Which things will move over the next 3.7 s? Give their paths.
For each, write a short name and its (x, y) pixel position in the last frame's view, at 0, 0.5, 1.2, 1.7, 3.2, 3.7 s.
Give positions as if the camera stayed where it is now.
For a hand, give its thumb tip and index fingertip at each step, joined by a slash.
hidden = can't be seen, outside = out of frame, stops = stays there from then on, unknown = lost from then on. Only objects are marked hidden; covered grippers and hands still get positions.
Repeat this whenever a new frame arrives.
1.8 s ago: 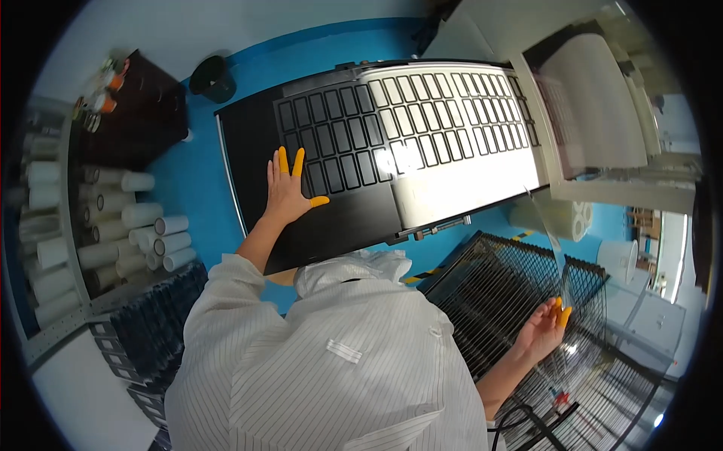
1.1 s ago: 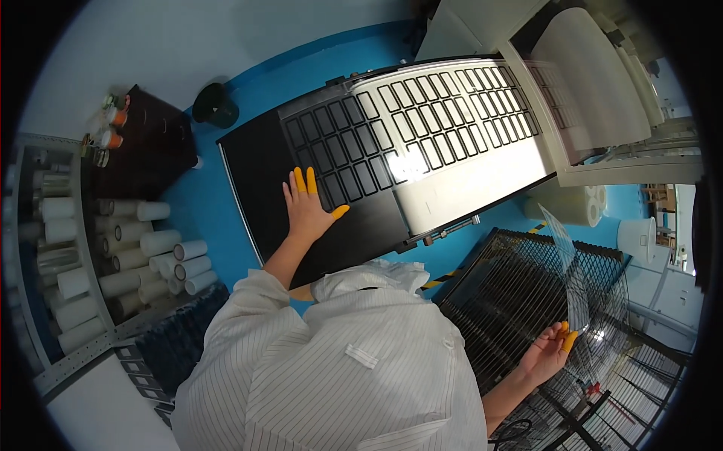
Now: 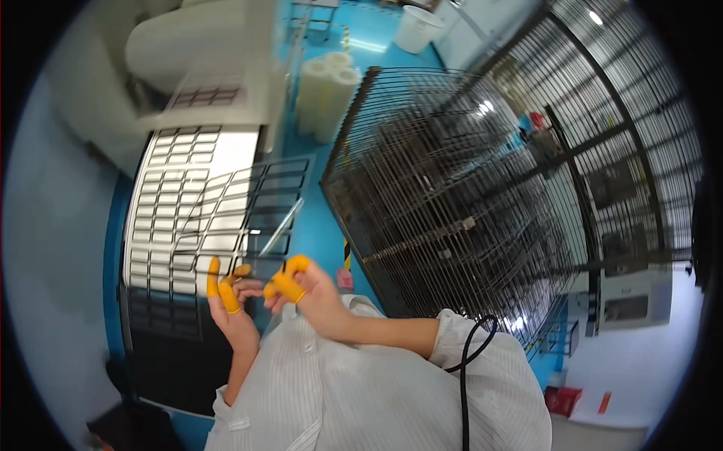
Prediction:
clear sheet with black frames: (241, 220) (317, 160) (144, 313) (138, 336) (156, 237) hidden
clear sheet with black frames: hidden (454, 106) (444, 89) (377, 78) (206, 242) (207, 192)
left hand: (225, 286)/(222, 265) (237, 252)/(234, 235) (170, 365)/(163, 355) (180, 353)/(173, 361) (179, 324)/(172, 312) (197, 269)/(190, 249)
right hand: (281, 279)/(281, 275) (467, 148)/(459, 143) (460, 114)/(454, 111) (431, 94)/(421, 92) (236, 320)/(239, 323) (424, 128)/(419, 121)

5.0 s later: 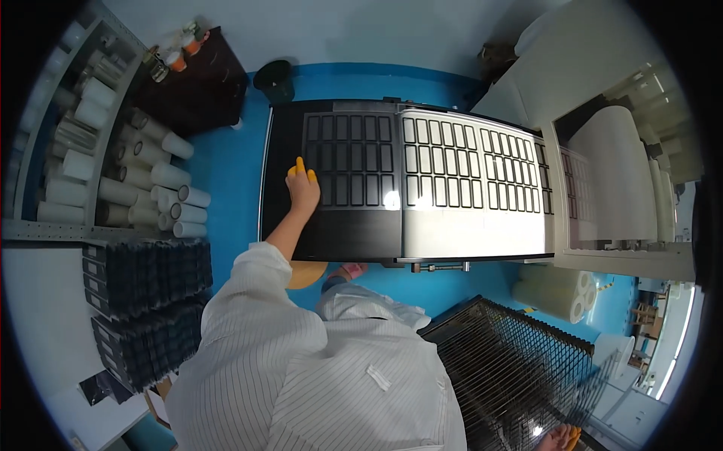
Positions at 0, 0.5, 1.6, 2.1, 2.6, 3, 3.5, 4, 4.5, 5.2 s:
clear sheet with black frames: (350, 160) (355, 162) (489, 165) stops
clear sheet with black frames: (590, 395) (568, 353) (471, 328) (463, 326) (463, 349) (467, 366) (458, 368) (453, 371) (428, 224) (412, 157)
wire rack shelf: hidden hidden (445, 425) (445, 425) outside outside outside hidden hidden hidden
left hand: (309, 175)/(300, 166) (326, 211)/(311, 168) (330, 193)/(332, 171) (396, 280)/(417, 272) (414, 312)/(436, 306) (416, 332)/(438, 322) (407, 346)/(430, 334) (403, 344)/(422, 331) (364, 207)/(376, 198) (379, 201)/(363, 164)
right hand: (580, 441)/(581, 435) (556, 421)/(556, 416) (370, 323)/(372, 313) (400, 417)/(412, 404) outside outside outside outside outside (554, 440)/(558, 436)

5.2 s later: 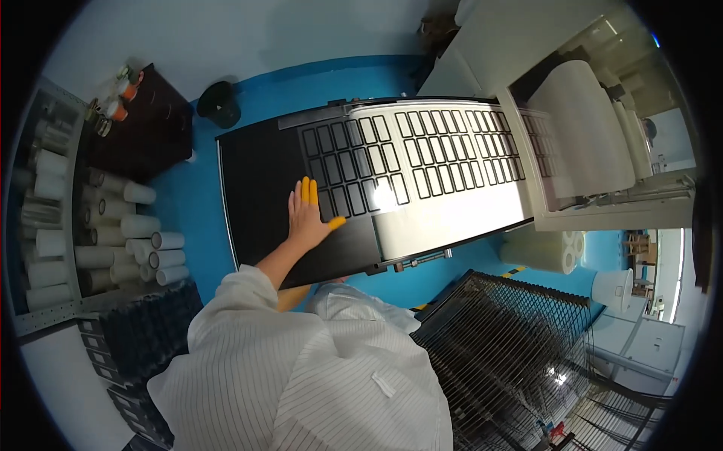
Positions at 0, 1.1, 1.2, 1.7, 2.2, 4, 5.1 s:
clear sheet with black frames: hidden (506, 314) (484, 297) (342, 191) (305, 177) (309, 171) hidden
clear sheet with black frames: hidden (560, 326) (556, 316) (523, 284) (511, 281) (446, 315) (424, 274)
left hand: (337, 213)/(312, 180) (419, 315)/(432, 310) (413, 311)/(430, 302) (272, 198)/(290, 192) (266, 199)/(262, 192) (285, 226)/(269, 200) (350, 270)/(368, 252)
right hand: (569, 398)/(572, 394) (553, 376)/(550, 371) (545, 364)/(546, 355) (524, 348)/(523, 338) (520, 350)/(518, 339) (451, 393)/(450, 380) outside

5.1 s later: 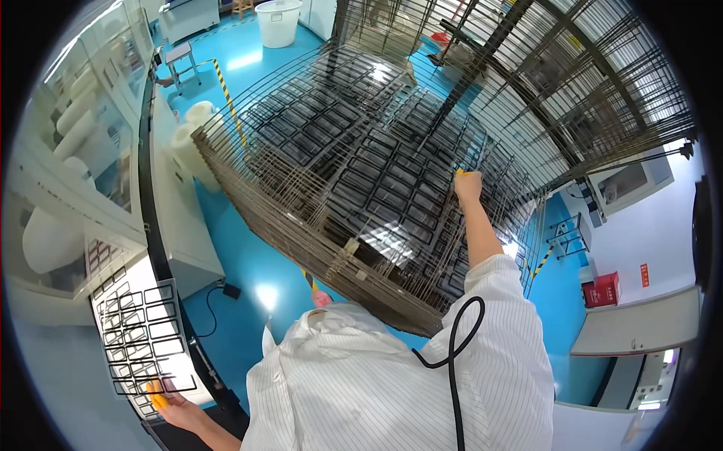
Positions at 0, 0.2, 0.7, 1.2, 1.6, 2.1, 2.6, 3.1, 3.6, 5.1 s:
clear sheet with black frames: (147, 338) (150, 331) (154, 348) (176, 414) (171, 405) (166, 402) (158, 393) stops
clear sheet with black frames: (392, 192) (387, 196) (433, 215) (389, 193) (344, 171) (278, 143) (188, 279) (185, 373) (206, 429) (200, 435)
clear sheet with black frames: (435, 124) (435, 124) hidden hidden hidden (258, 97) (159, 239) (153, 324) (170, 319) (195, 431)
left hand: (159, 397)/(149, 382) (162, 390)/(151, 375) (162, 392)/(159, 384) (199, 446)/(190, 440) (193, 424)/(191, 436) (200, 420)/(183, 432) (192, 423)/(186, 421) outside/(188, 449) outside outside
right hand: (457, 169)/(463, 178) (451, 175)/(459, 181) (481, 170)/(483, 170) (458, 141)/(461, 146) (465, 111)/(475, 117) (350, 113)/(352, 106) (197, 269)/(187, 267) (180, 353)/(178, 351) (189, 339)/(184, 339) outside/(228, 450)

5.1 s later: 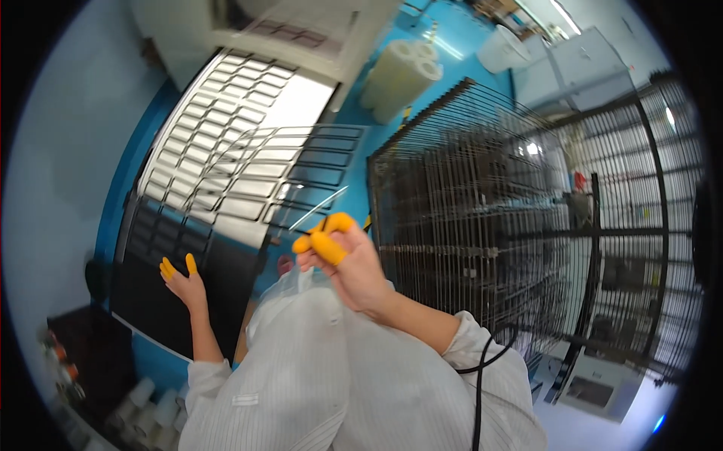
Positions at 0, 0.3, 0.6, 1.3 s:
clear sheet with black frames: (282, 180) (337, 154) (337, 131) (323, 139)
clear sheet with black frames: hidden hidden (545, 159) (508, 165)
left hand: (185, 262)/(166, 259) (284, 223)/(284, 201) (304, 193)/(298, 171) (292, 200)/(282, 179)
right hand: (319, 236)/(317, 232) (348, 243)/(352, 232) (479, 178)/(479, 171) (534, 185)/(535, 186)

